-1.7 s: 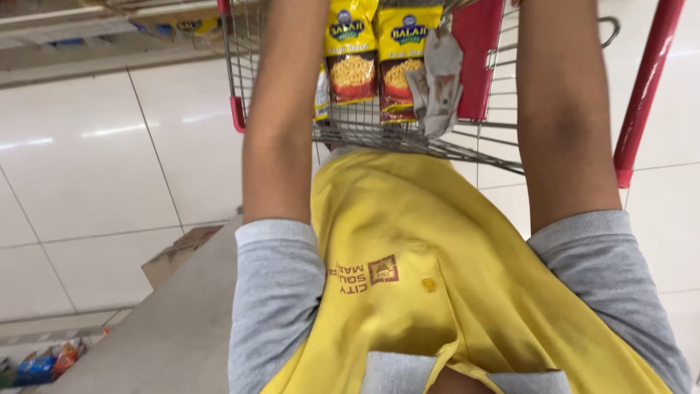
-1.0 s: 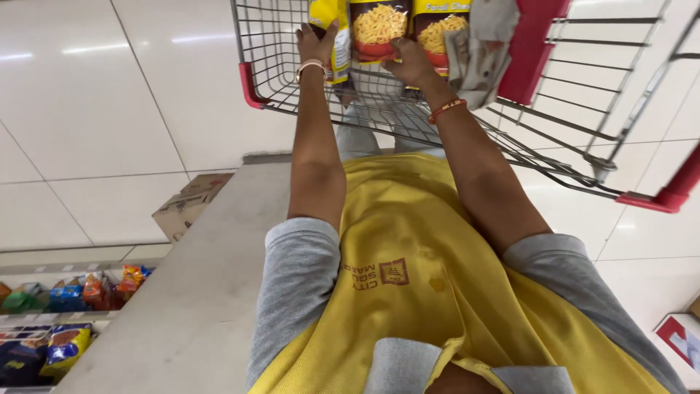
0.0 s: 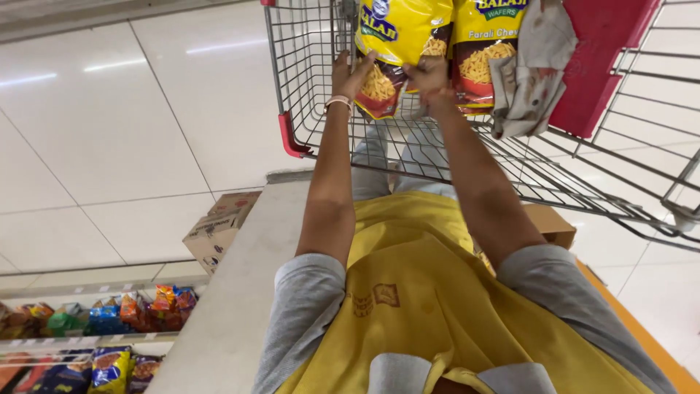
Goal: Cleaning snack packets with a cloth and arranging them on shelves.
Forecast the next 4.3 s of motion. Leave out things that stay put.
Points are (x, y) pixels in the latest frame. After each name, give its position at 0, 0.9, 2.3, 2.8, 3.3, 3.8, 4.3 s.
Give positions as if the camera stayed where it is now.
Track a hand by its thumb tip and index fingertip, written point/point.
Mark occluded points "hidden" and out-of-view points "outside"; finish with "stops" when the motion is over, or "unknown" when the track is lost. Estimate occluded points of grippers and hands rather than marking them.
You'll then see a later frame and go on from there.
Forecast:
grey-white patterned cloth: (533, 71) (426, 84) (439, 77) (441, 53) (465, 65) (461, 79) (446, 97)
yellow Balaji Farali Chevdo packet: (388, 53) (431, 38) (411, 62) (431, 58) (430, 72) (426, 79) (425, 70)
left hand: (374, 54)/(353, 52) (370, 58)/(388, 62) (382, 56)/(392, 49) (380, 55)/(391, 54) (398, 63)/(397, 57) (413, 58)/(409, 53) (409, 59)/(397, 46)
right hand: (407, 63)/(410, 67) (414, 109)/(397, 87) (405, 93)/(410, 53) (407, 42)/(407, 7) (440, 48)/(461, 14) (432, 56)/(456, 26) (465, 69)/(483, 54)

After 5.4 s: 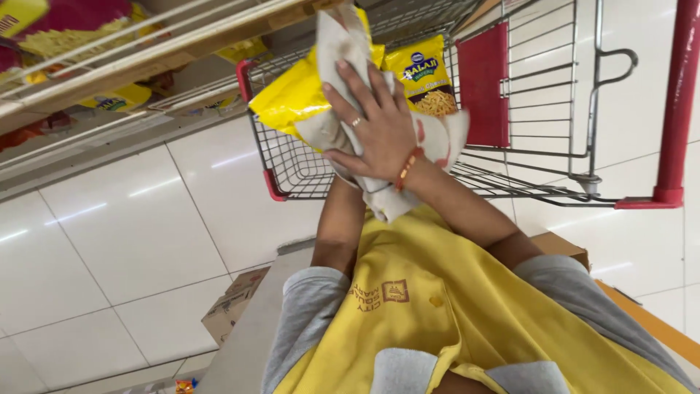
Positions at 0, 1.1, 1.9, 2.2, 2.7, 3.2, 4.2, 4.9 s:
grey-white patterned cloth: (377, 120) (410, 153) hidden hidden (319, 282) stops
yellow Balaji Farali Chevdo packet: (312, 101) (357, 57) (350, 70) (361, 52) (330, 23) outside hidden hidden
left hand: (343, 69)/(349, 83) (310, 41)/(328, 39) outside/(246, 13) (370, 142)/(321, 73) (355, 156)/(295, 80) (238, 43)/outside unknown
right hand: (328, 153)/(332, 85) (419, 116)/(427, 101) (425, 132)/(400, 89) (423, 131)/(412, 85) (392, 137)/(392, 68) (296, 6)/outside unknown

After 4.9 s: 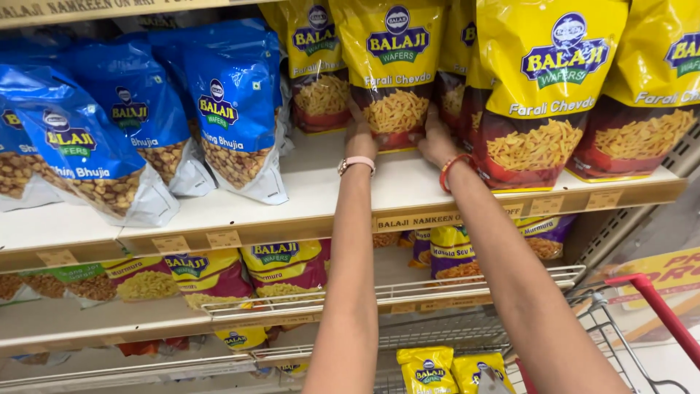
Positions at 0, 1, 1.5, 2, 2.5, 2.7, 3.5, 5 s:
grey-white patterned cloth: (492, 382) (492, 382) (492, 382) (493, 387) (494, 389) outside (461, 358) (455, 355)
yellow Balaji Farali Chevdo packet: (395, 68) (400, 145) hidden hidden hidden hidden hidden hidden
yellow Balaji Farali Chevdo packet: (428, 373) (428, 373) (428, 373) (428, 373) (442, 382) (441, 374) (447, 383) (433, 382)
left hand: (385, 139)/(346, 96) (370, 167)/(367, 143) unknown
right hand: (411, 134)/(429, 96) (424, 154)/(431, 147) unknown

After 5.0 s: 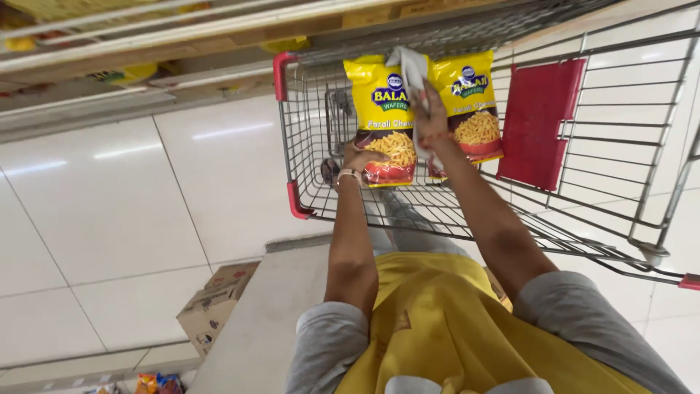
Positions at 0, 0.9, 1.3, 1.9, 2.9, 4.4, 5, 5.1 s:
grey-white patterned cloth: (416, 93) (442, 92) (437, 142) hidden (374, 142) stops
yellow Balaji Farali Chevdo packet: (385, 120) (392, 114) (386, 105) (391, 98) (388, 78) hidden hidden hidden
left hand: (386, 158)/(379, 137) (392, 159)/(385, 137) (380, 165)/(375, 131) (374, 156)/(369, 124) (351, 165)/(315, 108) unknown
right hand: (416, 100)/(423, 79) (426, 110)/(445, 89) (452, 111)/(437, 116) (426, 155)/(411, 117) (395, 167)/(411, 120) unknown

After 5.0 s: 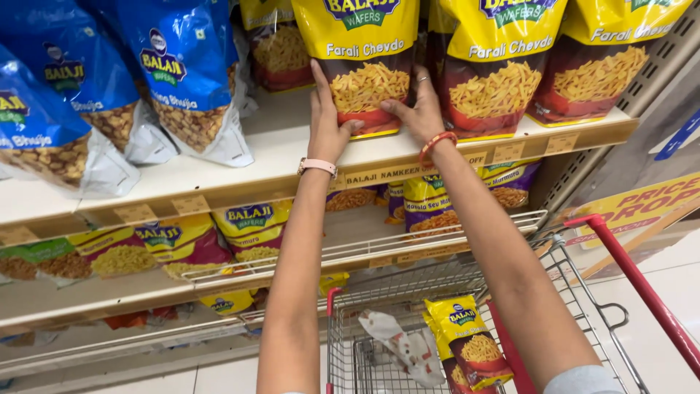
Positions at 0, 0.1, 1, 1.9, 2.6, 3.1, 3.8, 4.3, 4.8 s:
grey-white patterned cloth: (402, 347) (402, 347) (402, 347) (402, 347) (402, 347) (402, 347) (393, 345) (447, 363) (470, 316)
yellow Balaji Farali Chevdo packet: (363, 53) (363, 49) (368, 45) (364, 109) hidden hidden hidden hidden hidden
yellow Balaji Farali Chevdo packet: (470, 341) (470, 341) (470, 341) (470, 341) (488, 356) (453, 353) (439, 359) (446, 360) (465, 321)
left hand: (363, 125)/(312, 61) (359, 125)/(314, 62) (354, 120)/(315, 77) (370, 161)/(337, 124) (431, 376)/(434, 357) outside (412, 375)/(380, 362) (441, 377)/(435, 379) (473, 358)/(483, 340)
right hand: (383, 103)/(405, 63) (384, 103)/(409, 63) (373, 119)/(422, 61) (410, 165)/(422, 142) (493, 382)/(505, 371) (481, 391)/(496, 383) (447, 392)/(458, 392) outside/(462, 390) (481, 372)/(475, 359)

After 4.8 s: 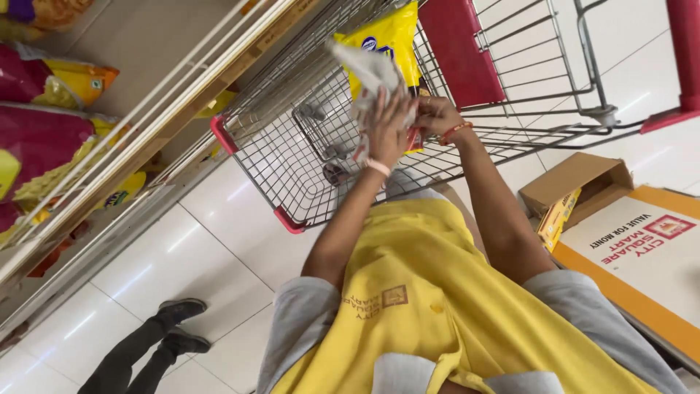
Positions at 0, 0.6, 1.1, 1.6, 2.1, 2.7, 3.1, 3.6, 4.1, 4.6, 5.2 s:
grey-white patterned cloth: (374, 88) (422, 141) (346, 40) (370, 111) (329, 52) (375, 82) (355, 100) (406, 111) (369, 140) (354, 99) (327, 130)
yellow Balaji Farali Chevdo packet: (388, 66) (393, 108) (399, 116) (408, 86) (406, 114) (411, 134) (416, 78) (411, 109) (414, 68) (404, 96) (369, 114)
left hand: (401, 116)/(409, 91) (423, 183)/(448, 175) (358, 60)/(358, 39) (373, 100)/(384, 79) (380, 73)/(362, 30) (400, 113)/(400, 73) (372, 124)/(362, 90) (400, 124)/(405, 95) (373, 135)/(364, 110) (374, 98)/(352, 53) (315, 76)/(313, 50)
right hand: (416, 121)/(409, 106) (438, 165)/(431, 156) (435, 162)/(435, 138) (425, 125)/(430, 82) (426, 119)/(402, 111) (403, 105)/(412, 80) (422, 90)/(399, 78) (450, 125)/(417, 84) (425, 106)/(418, 79) (405, 148)/(406, 117) (379, 170)/(384, 121)

